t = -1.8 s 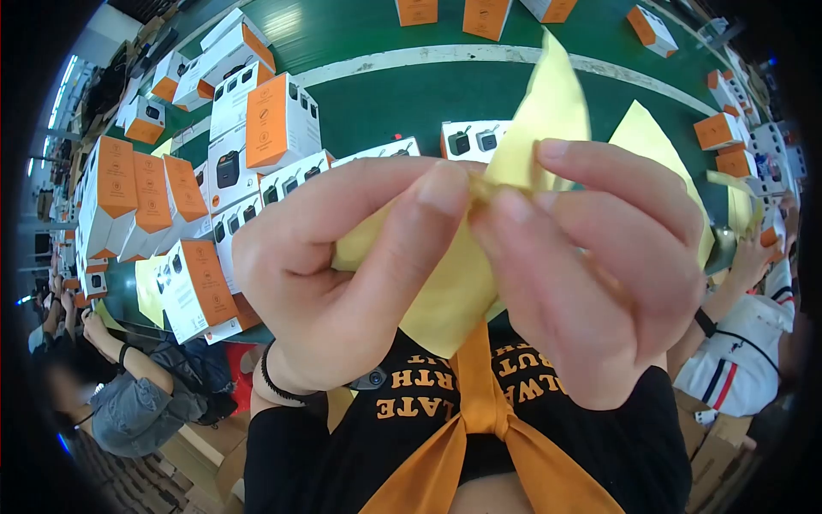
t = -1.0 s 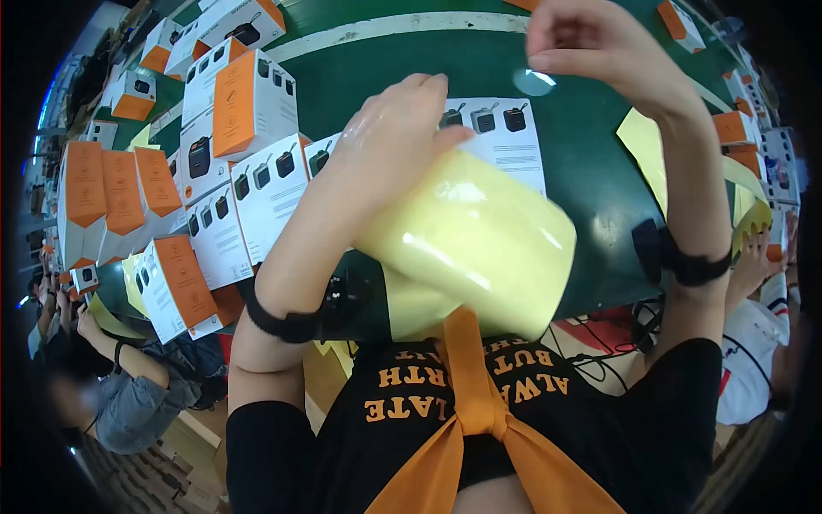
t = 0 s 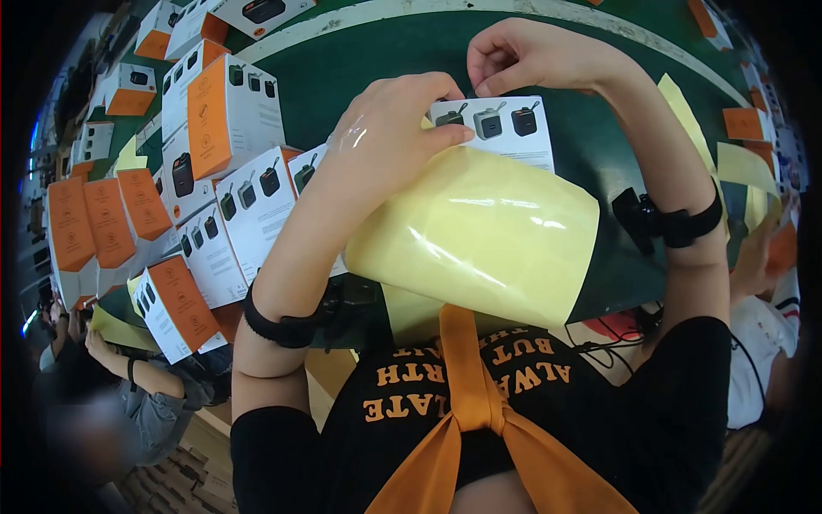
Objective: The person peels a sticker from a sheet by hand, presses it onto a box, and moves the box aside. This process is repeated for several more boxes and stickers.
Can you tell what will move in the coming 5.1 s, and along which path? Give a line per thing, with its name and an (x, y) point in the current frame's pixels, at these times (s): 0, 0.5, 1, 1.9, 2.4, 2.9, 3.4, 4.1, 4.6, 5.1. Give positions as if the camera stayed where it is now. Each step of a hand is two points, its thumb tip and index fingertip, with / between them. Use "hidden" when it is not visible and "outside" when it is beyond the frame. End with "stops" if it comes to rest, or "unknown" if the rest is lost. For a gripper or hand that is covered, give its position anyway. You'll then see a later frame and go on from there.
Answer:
yellow sticker sheet: (473, 238) (469, 229) (436, 265) (343, 376) (379, 402) (383, 398) (393, 439) (396, 402) (408, 471) (405, 437)
white and orange speaker box: (498, 139) (498, 139) (487, 157) outside stops
white and orange speaker box: (261, 13) (261, 13) (261, 13) outside (525, 234) hidden hidden (490, 421) stops
left hand: (456, 130)/(446, 102) (458, 132)/(442, 100) (440, 135)/(427, 95) (309, 277)/(309, 220) (347, 289)/(354, 258) (218, 314)/(179, 292) (298, 406)/(277, 379) (355, 375)/(329, 335) (356, 420)/(344, 418) (345, 387)/(356, 371)
right hand: (484, 93)/(484, 86) (487, 90)/(508, 99) (506, 192)/(484, 101) outside (485, 152)/(495, 105) (669, 343)/(640, 101) (514, 412)/outside (503, 372)/(527, 364) (466, 454)/(462, 442) (457, 350)/(437, 416)

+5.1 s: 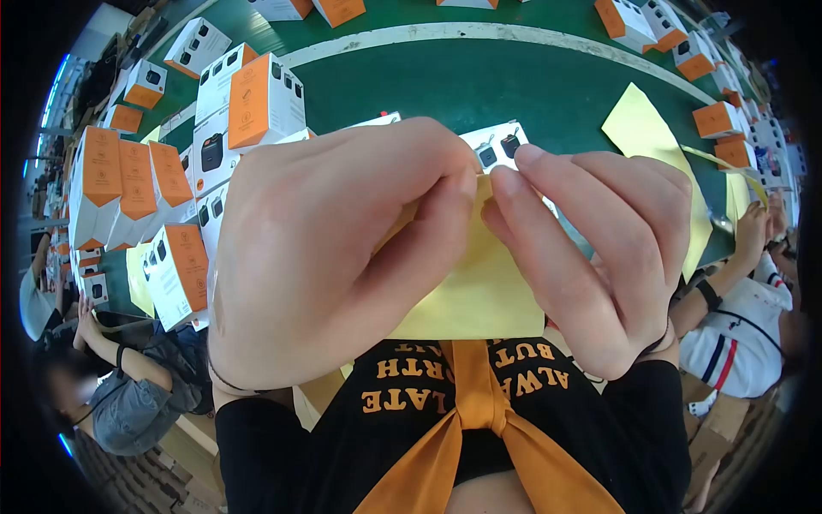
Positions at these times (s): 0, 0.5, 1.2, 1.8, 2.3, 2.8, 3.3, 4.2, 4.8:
yellow sticker sheet: (473, 276) (488, 248) (482, 234) (474, 222) (413, 232) (429, 225) (430, 218) (394, 222) (282, 270)
white and orange speaker box: (501, 161) (501, 161) (501, 161) (501, 161) (501, 161) (518, 147) (508, 154) (521, 188) outside
left hand: (431, 186)/(436, 188) (450, 170)/(449, 166) (472, 160)/(462, 167) (467, 141)/(455, 145) (465, 165)/(456, 140) (482, 166)/(474, 126) (481, 166)/(469, 122) (458, 149)/(429, 86) (302, 193)/(279, 149)
right hand: (507, 203)/(517, 181) (541, 204)/(554, 203) (531, 226)/(538, 166) (527, 211)/(533, 188) (595, 152)/(597, 135) (508, 136)/(503, 133) (499, 128)/(493, 128) (509, 202)/(496, 134) outside

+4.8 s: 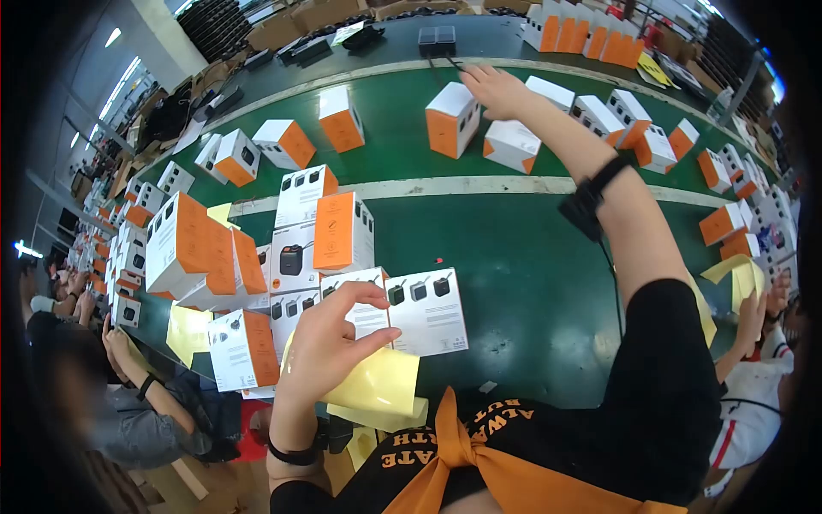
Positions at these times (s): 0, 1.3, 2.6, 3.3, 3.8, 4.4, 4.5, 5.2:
yellow sticker sheet: (372, 382) (466, 384) (527, 369) (543, 357) (511, 364) (508, 349) stops
white and orange speaker box: (428, 312) (552, 326) (549, 303) (549, 303) (549, 303) (549, 303) (549, 303) (556, 299)
left hand: (394, 334)/(378, 298) (523, 314)/(525, 299) (508, 331)/(507, 328) (526, 314)/(524, 312) (524, 297)/(515, 287) (532, 285)/(527, 269) stops
right hand: (484, 116)/(460, 80) (534, 362)/(545, 301) (551, 333)/(546, 316) (562, 324)/(568, 314) (619, 279)/(621, 267) (551, 266)/(553, 260) (551, 266)/(554, 260) (565, 280)/(566, 265)

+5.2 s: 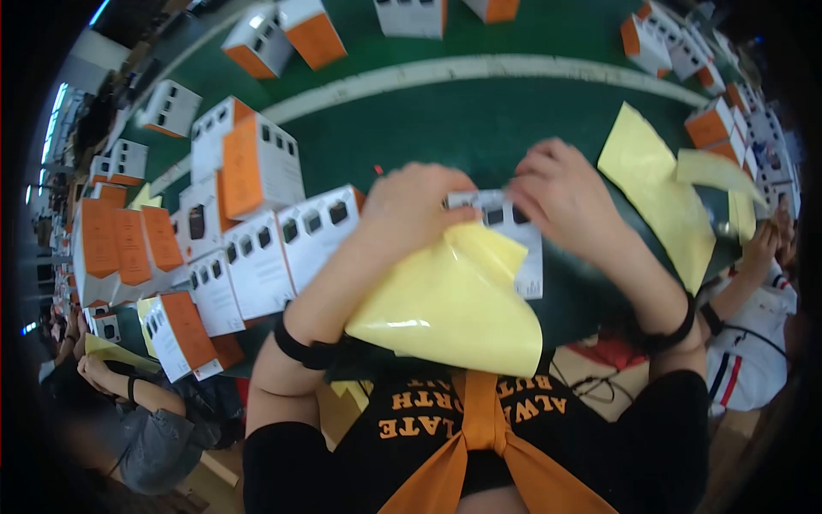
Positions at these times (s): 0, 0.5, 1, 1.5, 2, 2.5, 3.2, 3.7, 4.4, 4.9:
yellow sticker sheet: (450, 302) (361, 361) (355, 342) (426, 317) (412, 268) (421, 362) (425, 385) (411, 395) (452, 342) (458, 328)
white and orange speaker box: (501, 238) (500, 60) (537, 35) (537, 35) (537, 35) (537, 35) (537, 35) (537, 35) (537, 35) hidden
white and orange speaker box: (411, 15) (411, 15) outside (414, 156) (382, 115) (368, 128) stops
white and orange speaker box: (312, 31) (312, 31) (312, 31) outside (556, 190) (509, 236) stops
left hand: (471, 216)/(460, 192) (353, 273)/(347, 223) (343, 263)/(339, 218) (446, 255)/(461, 187) (359, 170)/(414, 128) (407, 249)/(439, 189) (381, 332)/(372, 322) (392, 335)/(379, 329) (443, 271)/(444, 243) (479, 243)/(462, 203)
right hand: (518, 204)/(518, 182) (527, 94)/(505, 30) outside (359, 11)/outside (560, 127)/(542, 113) (485, 277)/(476, 250) (472, 326)/(443, 296) (472, 329)/(464, 326) (531, 287)/(530, 289) (519, 186)/(523, 175)

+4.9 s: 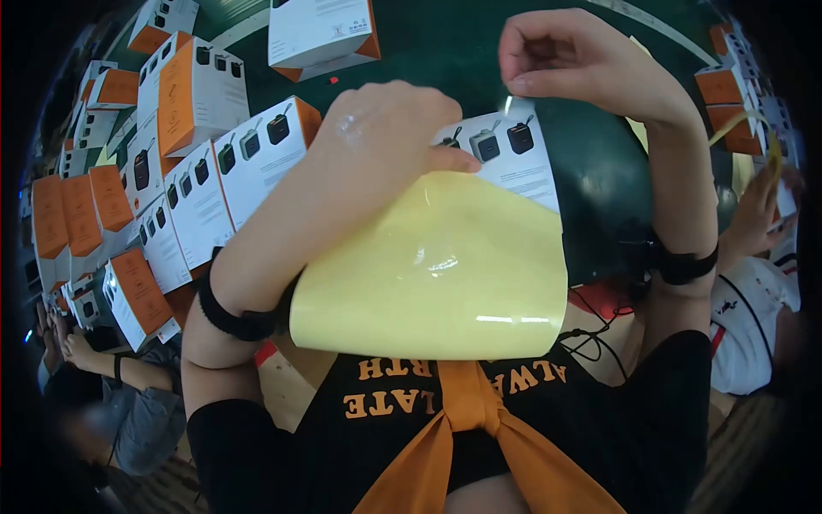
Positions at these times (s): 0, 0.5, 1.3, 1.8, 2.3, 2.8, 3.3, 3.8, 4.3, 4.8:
yellow sticker sheet: (434, 270) (434, 260) (432, 260) (431, 259) (430, 253) (434, 257) (428, 259) (421, 245) (257, 266) (382, 213)
white and orange speaker box: (503, 157) (503, 157) (503, 157) (503, 157) (503, 157) (503, 157) (487, 149) (496, 154) outside outside
clear round sticker: (512, 105) (485, 118) (491, 110) (477, 111) hidden hidden hidden hidden hidden hidden
right hand: (517, 91)/(523, 79) (489, 102)/(493, 101) (497, 101)/(499, 100) (488, 109)/(492, 107) (483, 111)/(480, 96) (500, 124)/(502, 112) (513, 183)/(515, 165) (494, 171)/(498, 136) (520, 36)/outside outside

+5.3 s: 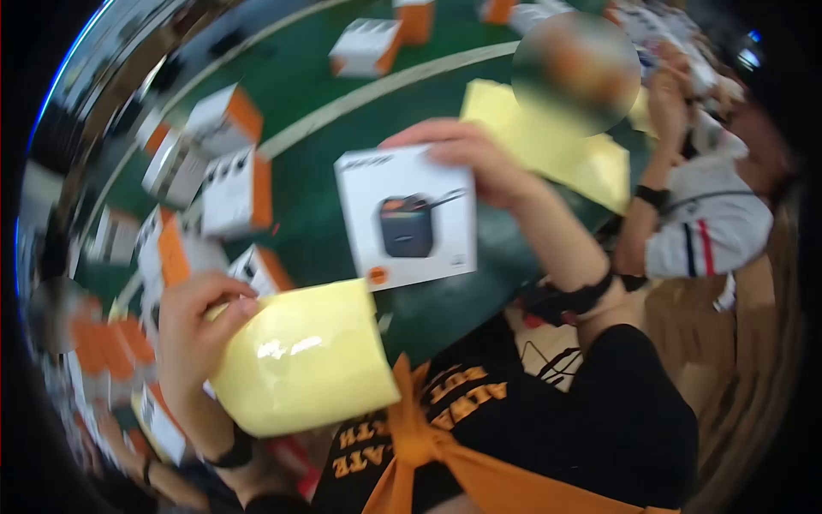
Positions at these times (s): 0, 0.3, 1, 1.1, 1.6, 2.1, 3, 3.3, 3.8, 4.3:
yellow sticker sheet: (306, 356) (311, 392) (297, 400) (298, 396) (290, 364) (314, 322) (374, 345) stops
white and orange speaker box: (407, 216) (368, 269) hidden hidden hidden hidden (412, 259) stops
clear round sticker: hidden hidden hidden hidden hidden (337, 295) (396, 211) (398, 218) stops
left hand: (254, 309)/(240, 295) (261, 362)/(233, 347) (265, 379)/(241, 360) (253, 383)/(234, 367) (252, 328)/(253, 319) (283, 272)/(283, 262) (394, 250)/(378, 226) (394, 250)/(377, 227) (395, 248)/(375, 218) (393, 247)/(368, 213)
right hand: (425, 161)/(386, 157) (380, 222)/(356, 219) (334, 377)/(291, 333) (372, 339)/(318, 310) (324, 294)/(268, 302) (346, 280)/(320, 284) (392, 202)/(392, 197) (392, 208)/(393, 203) (392, 212)/(396, 207) (418, 204)/(417, 201)

